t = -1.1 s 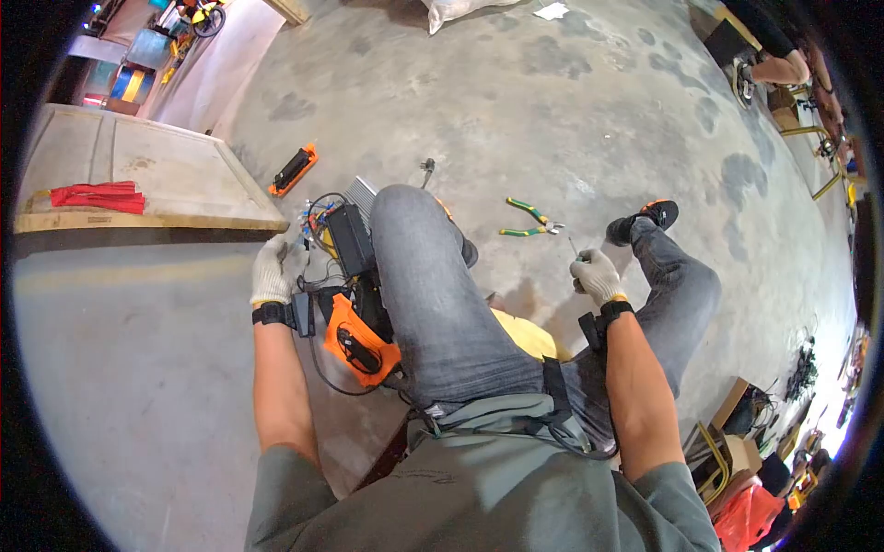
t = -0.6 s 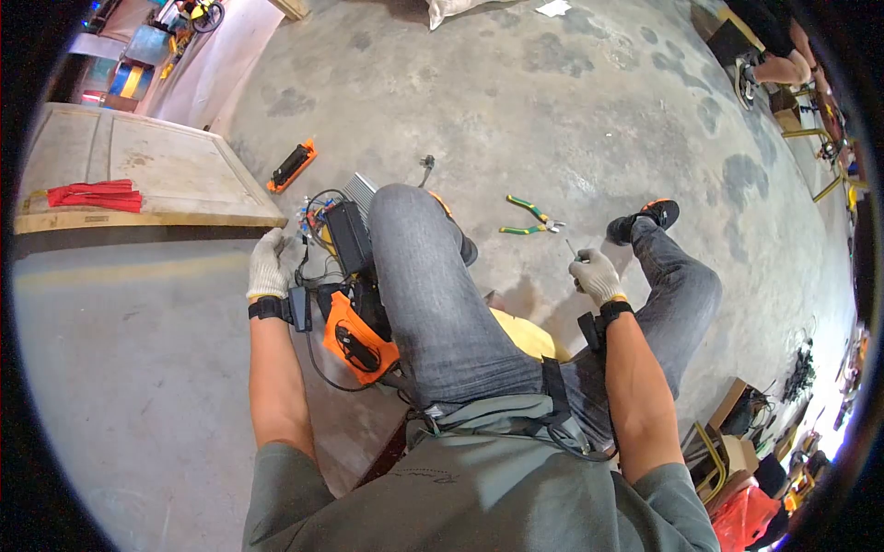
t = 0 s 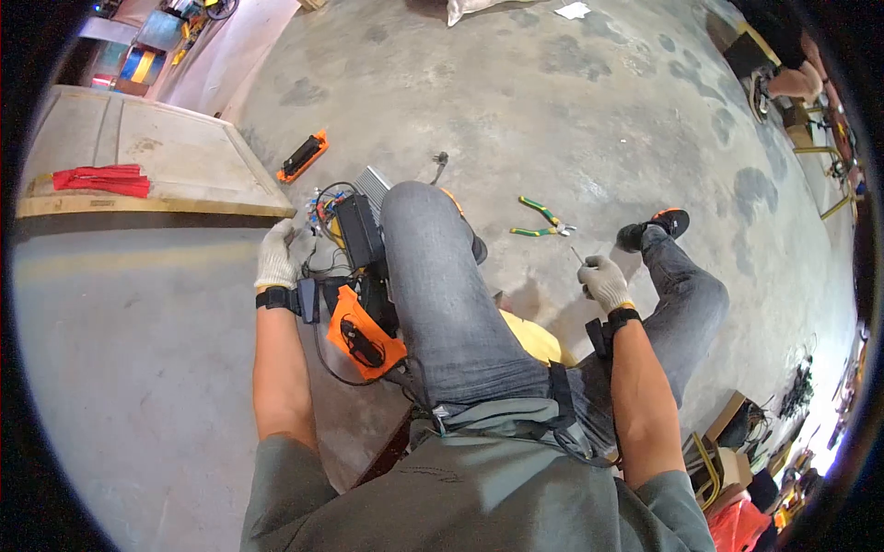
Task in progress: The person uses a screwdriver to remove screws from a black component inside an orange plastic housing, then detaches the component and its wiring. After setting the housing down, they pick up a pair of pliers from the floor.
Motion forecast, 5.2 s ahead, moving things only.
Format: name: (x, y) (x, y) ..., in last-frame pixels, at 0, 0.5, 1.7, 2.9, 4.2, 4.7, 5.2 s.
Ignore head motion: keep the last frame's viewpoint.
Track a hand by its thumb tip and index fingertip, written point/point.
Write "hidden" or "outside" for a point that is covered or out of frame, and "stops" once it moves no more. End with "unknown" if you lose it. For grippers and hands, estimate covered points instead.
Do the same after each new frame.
orange plastic housing with long black component: (303, 156) (303, 156) (303, 156) (303, 156) (306, 171) (444, 101) (614, 161)
screwdriver with dark handle: (583, 264) (580, 262) (585, 244) (519, 107) (505, 95) (528, 125) (639, 208)
left hand: (286, 218)/(292, 219) (281, 223)/(288, 222) (237, 183)/(225, 177) (311, 112)/(314, 118) (328, 171)/(326, 173) (444, 107)/(441, 100) (596, 242)/(599, 233)
right hand: (582, 271)/(585, 262) (578, 270)/(581, 261) (582, 247)/(582, 255) (518, 107)/(523, 110) (505, 95)/(509, 100) (524, 145)/(524, 136) (627, 189)/(609, 202)

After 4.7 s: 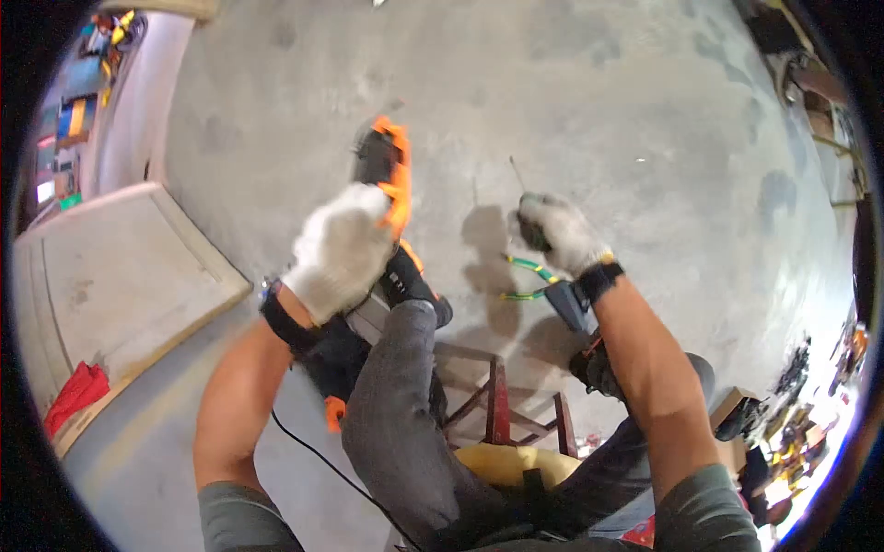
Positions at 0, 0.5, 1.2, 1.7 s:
orange plastic housing with long black component: (384, 177) (659, 397) (636, 474) (576, 480)
screwdriver with dark handle: (526, 201) (664, 443) (650, 487) (613, 480)
left hand: (384, 225)/(376, 211) (600, 481)/(608, 474) outside (568, 537)/(604, 472)
right hand: (520, 242)/(520, 223) (658, 445)/(632, 436) (642, 498)/(622, 475) (595, 495)/(584, 472)

